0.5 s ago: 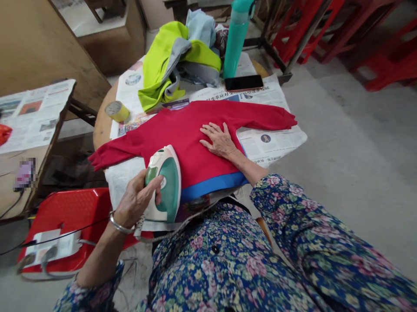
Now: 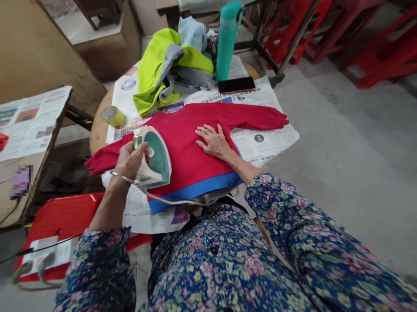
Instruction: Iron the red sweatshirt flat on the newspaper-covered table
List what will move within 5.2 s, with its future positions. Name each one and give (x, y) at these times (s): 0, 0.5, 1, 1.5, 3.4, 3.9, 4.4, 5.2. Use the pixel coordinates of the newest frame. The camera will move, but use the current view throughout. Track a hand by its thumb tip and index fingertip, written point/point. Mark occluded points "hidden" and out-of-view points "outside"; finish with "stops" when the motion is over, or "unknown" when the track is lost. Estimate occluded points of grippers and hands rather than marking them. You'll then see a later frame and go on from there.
teal and white iron: (151, 159) (172, 184) (174, 163) (166, 175) (164, 165) (165, 169) (164, 168) (202, 190)
left hand: (154, 141)/(145, 150) (173, 173)/(166, 185) (177, 151)/(169, 157) (169, 165)/(161, 174) (166, 147)/(159, 160) (141, 138)/(135, 136) (139, 129)/(137, 130) (181, 152)/(184, 143)

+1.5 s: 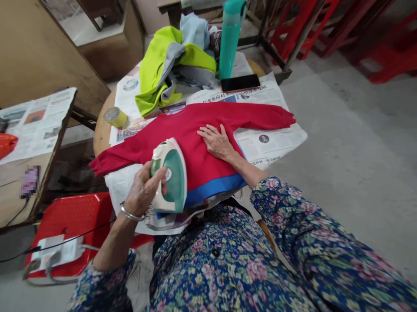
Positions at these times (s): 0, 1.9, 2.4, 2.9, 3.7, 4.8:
teal and white iron: (167, 177) (166, 167) (167, 171) (166, 170) (204, 194) (229, 146)
left hand: (170, 167)/(162, 177) (167, 149)/(161, 161) (143, 139)/(137, 137) (141, 130)/(140, 131) (183, 153)/(187, 143) (215, 187)/(225, 179)
right hand: (204, 139)/(193, 134) (205, 140)/(195, 135) (157, 147)/(170, 147) (136, 161)/(154, 163) (192, 197)/(201, 195) (210, 126)/(226, 130)

